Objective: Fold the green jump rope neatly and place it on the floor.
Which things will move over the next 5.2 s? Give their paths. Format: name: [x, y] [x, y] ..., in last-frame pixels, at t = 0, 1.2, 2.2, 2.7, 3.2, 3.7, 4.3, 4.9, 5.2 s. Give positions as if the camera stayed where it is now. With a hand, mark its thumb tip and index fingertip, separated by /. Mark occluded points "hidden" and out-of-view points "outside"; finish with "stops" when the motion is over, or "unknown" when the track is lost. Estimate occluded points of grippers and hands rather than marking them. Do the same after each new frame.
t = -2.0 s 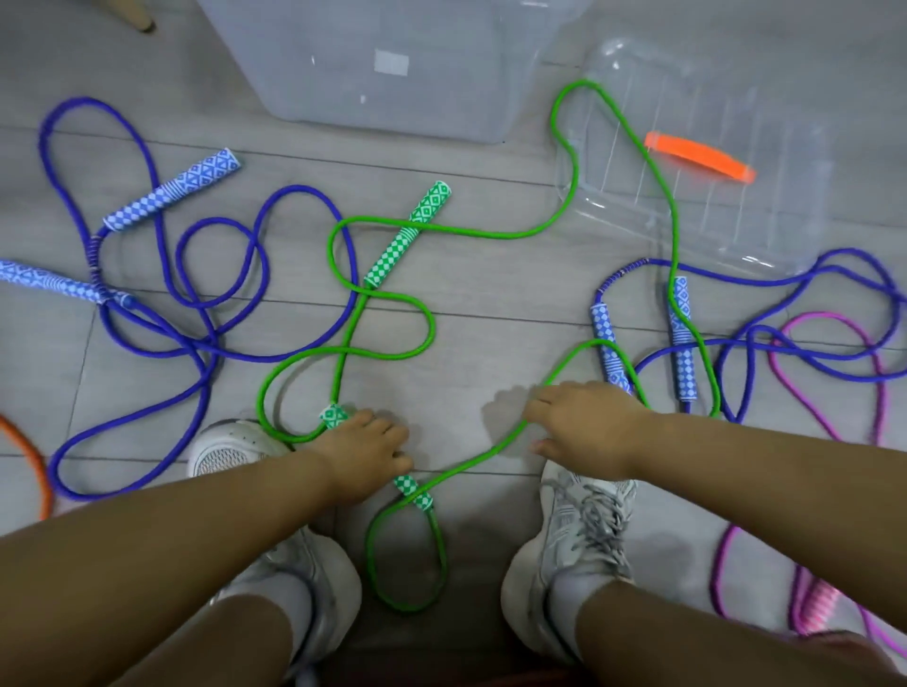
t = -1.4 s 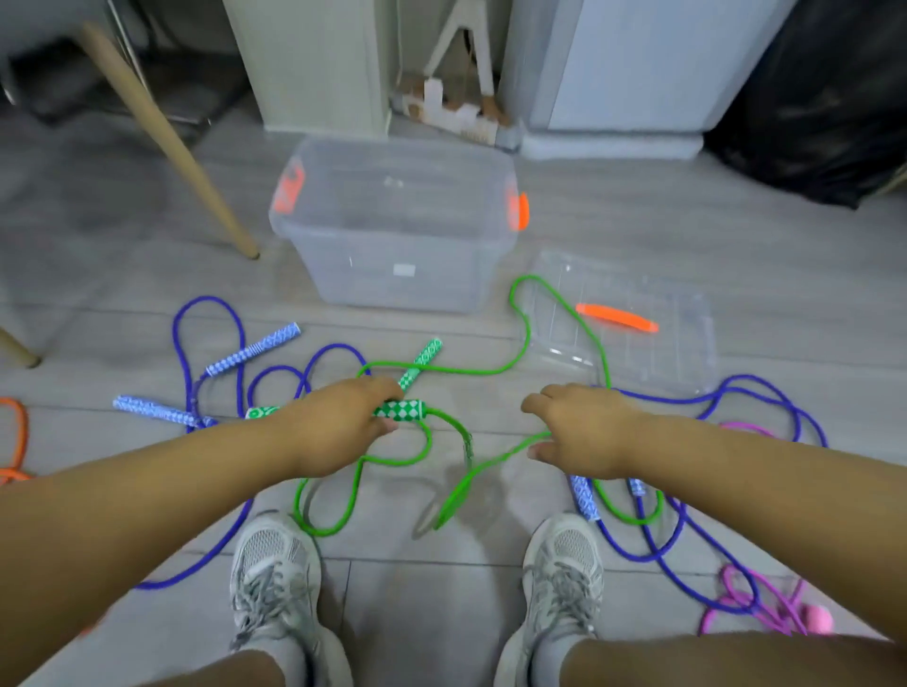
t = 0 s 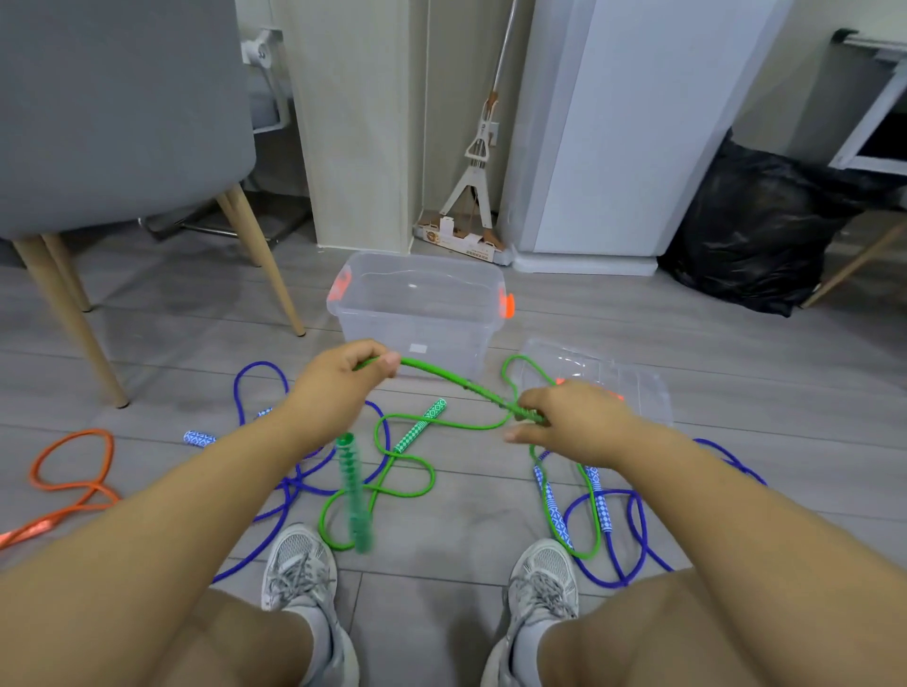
green jump rope: [453, 382] [472, 368] [443, 378] [454, 367] [435, 372] [424, 382] [373, 357] [409, 384] [417, 387]
left hand: [395, 353]/[394, 375] [399, 298]/[414, 322] [414, 299]/[413, 313] [370, 287]/[373, 302] [329, 241]/[370, 238] [395, 271]/[413, 285] [319, 271]/[336, 272] [420, 318]/[442, 332] [431, 322]/[452, 347]
right hand: [502, 430]/[525, 419] [479, 383]/[492, 389] [448, 380]/[447, 390] [458, 381]/[463, 377] [442, 383]/[442, 401] [434, 395]/[429, 411] [525, 408]/[530, 422] [444, 345]/[444, 343] [436, 343]/[445, 333]

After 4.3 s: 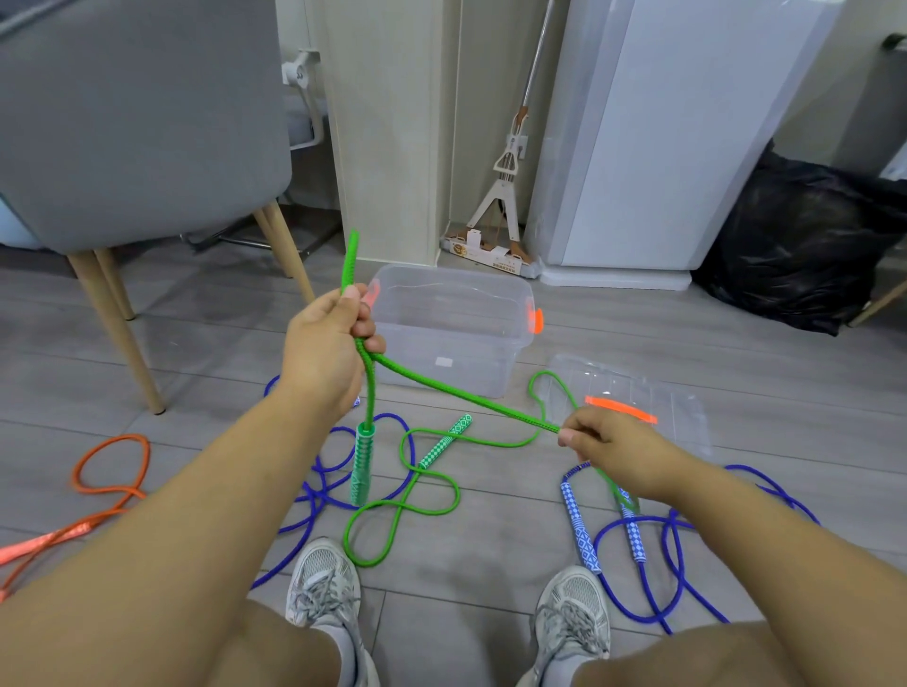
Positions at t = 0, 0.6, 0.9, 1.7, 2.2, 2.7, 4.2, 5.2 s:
green jump rope: [404, 375] [442, 405] [451, 408] [411, 401] [446, 384] [443, 380] [437, 407] [428, 397]
left hand: [355, 292]/[372, 294] [455, 340]/[476, 355] [466, 345]/[487, 371] [427, 338]/[432, 345] [453, 335]/[473, 337] [445, 326]/[462, 329] [442, 355]/[452, 364] [426, 341]/[437, 354]
right hand: [560, 434]/[565, 449] [479, 370]/[479, 367] [471, 366]/[480, 357] [549, 356]/[524, 328] [491, 350]/[471, 329] [470, 376]/[490, 371] [456, 362]/[467, 349] [508, 355]/[508, 351]

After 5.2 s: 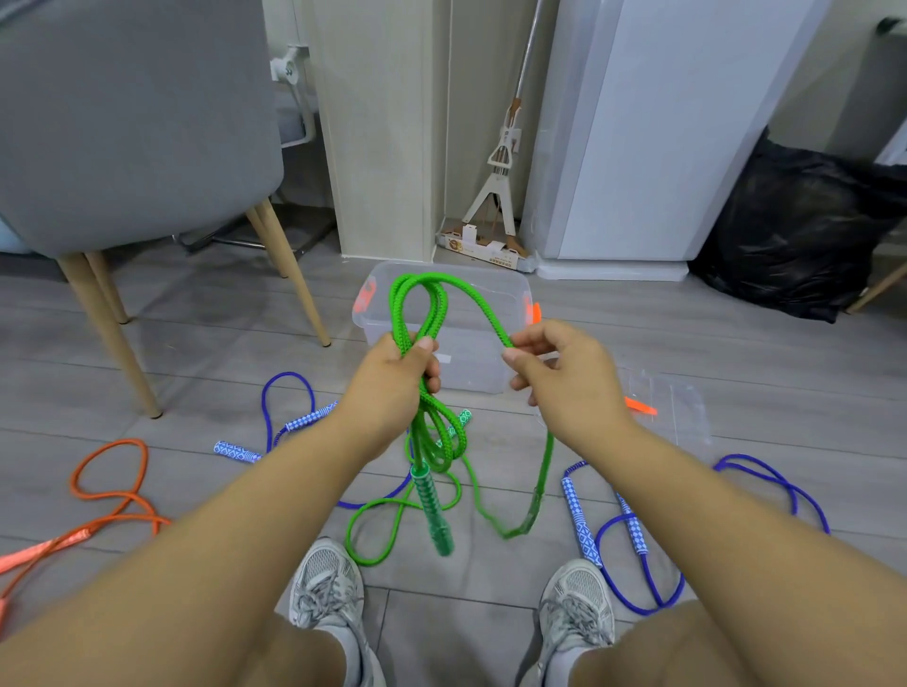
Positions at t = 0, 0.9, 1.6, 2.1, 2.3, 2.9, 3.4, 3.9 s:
green jump rope: [427, 394] [424, 381] [396, 383] [445, 401] [443, 405] [373, 388] [422, 383] [433, 375]
left hand: [423, 338]/[435, 350] [420, 324]/[431, 334] [392, 335]/[403, 341] [451, 360]/[467, 368] [445, 360]/[455, 376] [382, 319]/[373, 339] [433, 338]/[427, 357] [448, 333]/[456, 356]
right hand: [506, 349]/[507, 345] [473, 393]/[482, 387] [516, 404]/[517, 411] [454, 372]/[449, 372] [448, 371]/[464, 364] [567, 392]/[545, 384] [491, 358]/[487, 363] [451, 366]/[445, 368]

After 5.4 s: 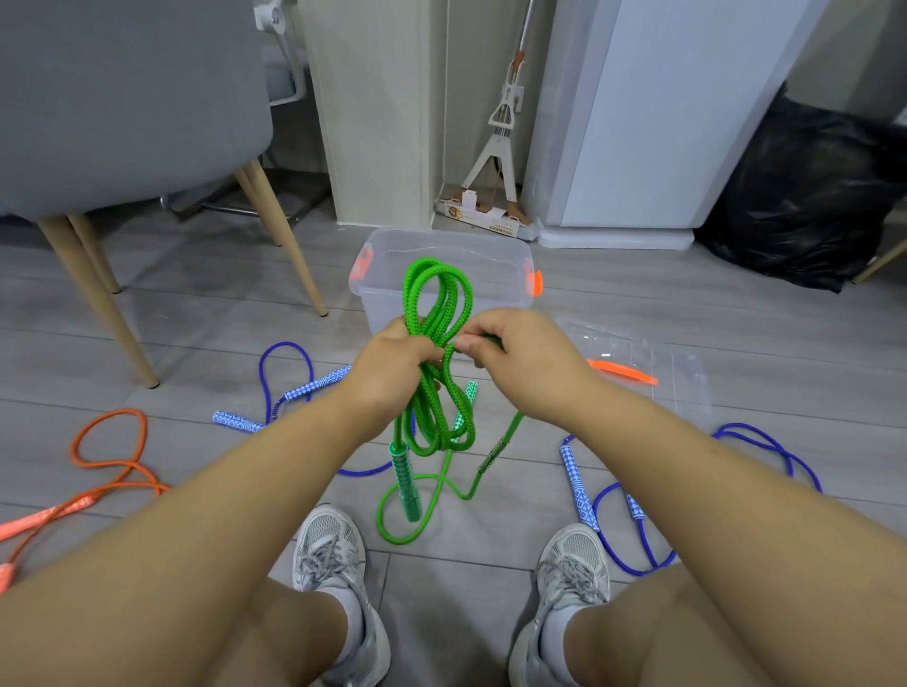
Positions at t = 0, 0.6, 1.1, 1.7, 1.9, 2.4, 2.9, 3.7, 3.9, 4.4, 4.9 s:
green jump rope: [434, 361] [420, 359] [380, 346] [423, 334] [426, 335] [357, 320] [405, 352] [443, 371] [423, 367] [374, 343] [419, 331]
left hand: [437, 349]/[442, 342] [425, 350]/[423, 342] [387, 333]/[386, 328] [426, 316]/[440, 305] [434, 311]/[444, 306] [358, 293]/[356, 290] [413, 332]/[412, 323] [455, 374]/[464, 366] [430, 353]/[425, 348] [383, 333]/[375, 330] [434, 316]/[433, 310]
right hand: [453, 333]/[451, 350] [482, 344]/[485, 340] [541, 346]/[514, 327] [458, 345]/[443, 341] [458, 343]/[443, 341] [542, 403]/[533, 414] [481, 360]/[480, 370] [454, 336]/[451, 357] [470, 350]/[469, 351] [532, 359]/[514, 361] [459, 319]/[455, 325]

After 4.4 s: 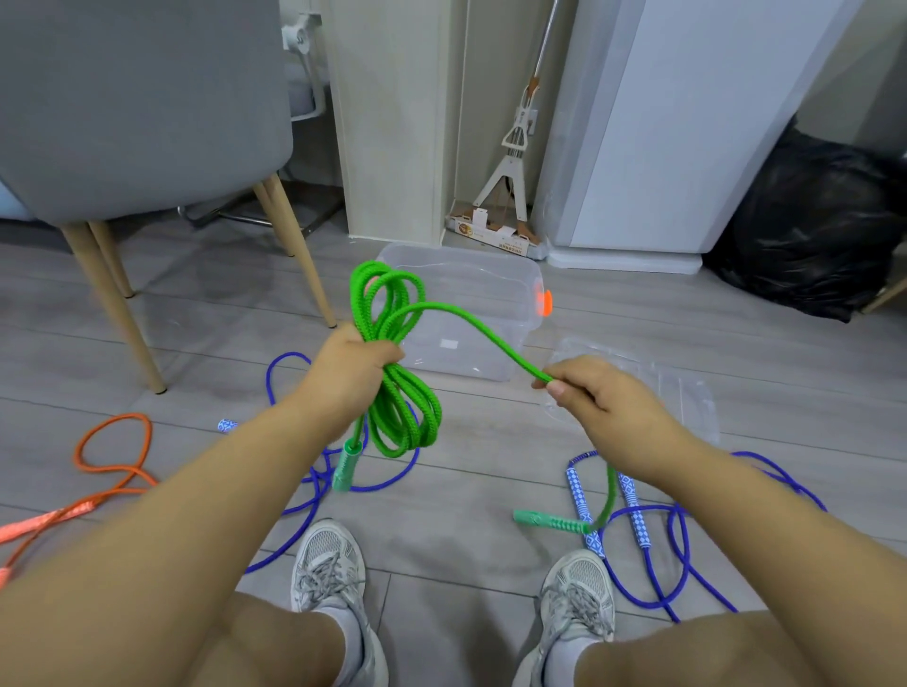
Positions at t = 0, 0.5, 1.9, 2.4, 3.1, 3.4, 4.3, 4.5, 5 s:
green jump rope: [390, 361] [436, 352] [406, 344] [414, 367] [432, 423] [427, 425] [408, 353] [398, 337] [422, 377]
left hand: [398, 351]/[391, 348] [450, 337]/[450, 331] [415, 317]/[420, 326] [430, 336]/[432, 338] [457, 444]/[438, 420] [457, 452]/[435, 379] [451, 362]/[430, 305] [434, 336]/[411, 315] [450, 353]/[427, 350]
right hand: [548, 384]/[528, 385] [477, 342]/[472, 347] [502, 402]/[495, 402] [524, 356]/[514, 348] [563, 268]/[555, 264] [516, 311]/[503, 313] [474, 395]/[465, 399] [476, 413]/[470, 423] [500, 360]/[480, 368]

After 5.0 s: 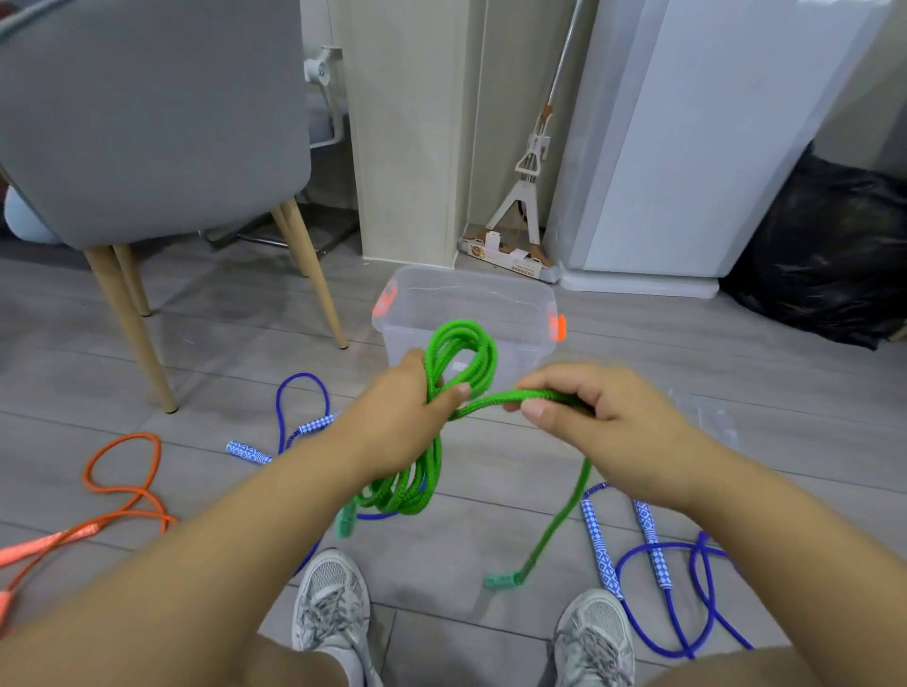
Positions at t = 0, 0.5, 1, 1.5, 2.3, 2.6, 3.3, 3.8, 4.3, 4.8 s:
green jump rope: [434, 411] [471, 461] [457, 403] [422, 377] [475, 452] [475, 440] [429, 390] [460, 443] [436, 382] [409, 409]
left hand: [462, 384]/[438, 380] [467, 466]/[452, 454] [480, 418]/[476, 362] [445, 371]/[433, 377] [488, 459]/[460, 451] [491, 456]/[500, 401] [446, 367]/[425, 380] [487, 461]/[450, 441] [467, 383]/[462, 348] [440, 394]/[416, 398]
right hand: [516, 397]/[494, 405] [477, 369]/[472, 372] [495, 412]/[500, 429] [486, 415]/[482, 444] [470, 392]/[484, 378] [501, 384]/[511, 386] [465, 431]/[482, 450] [466, 395]/[471, 392] [491, 389]/[481, 412] [468, 429]/[463, 439]

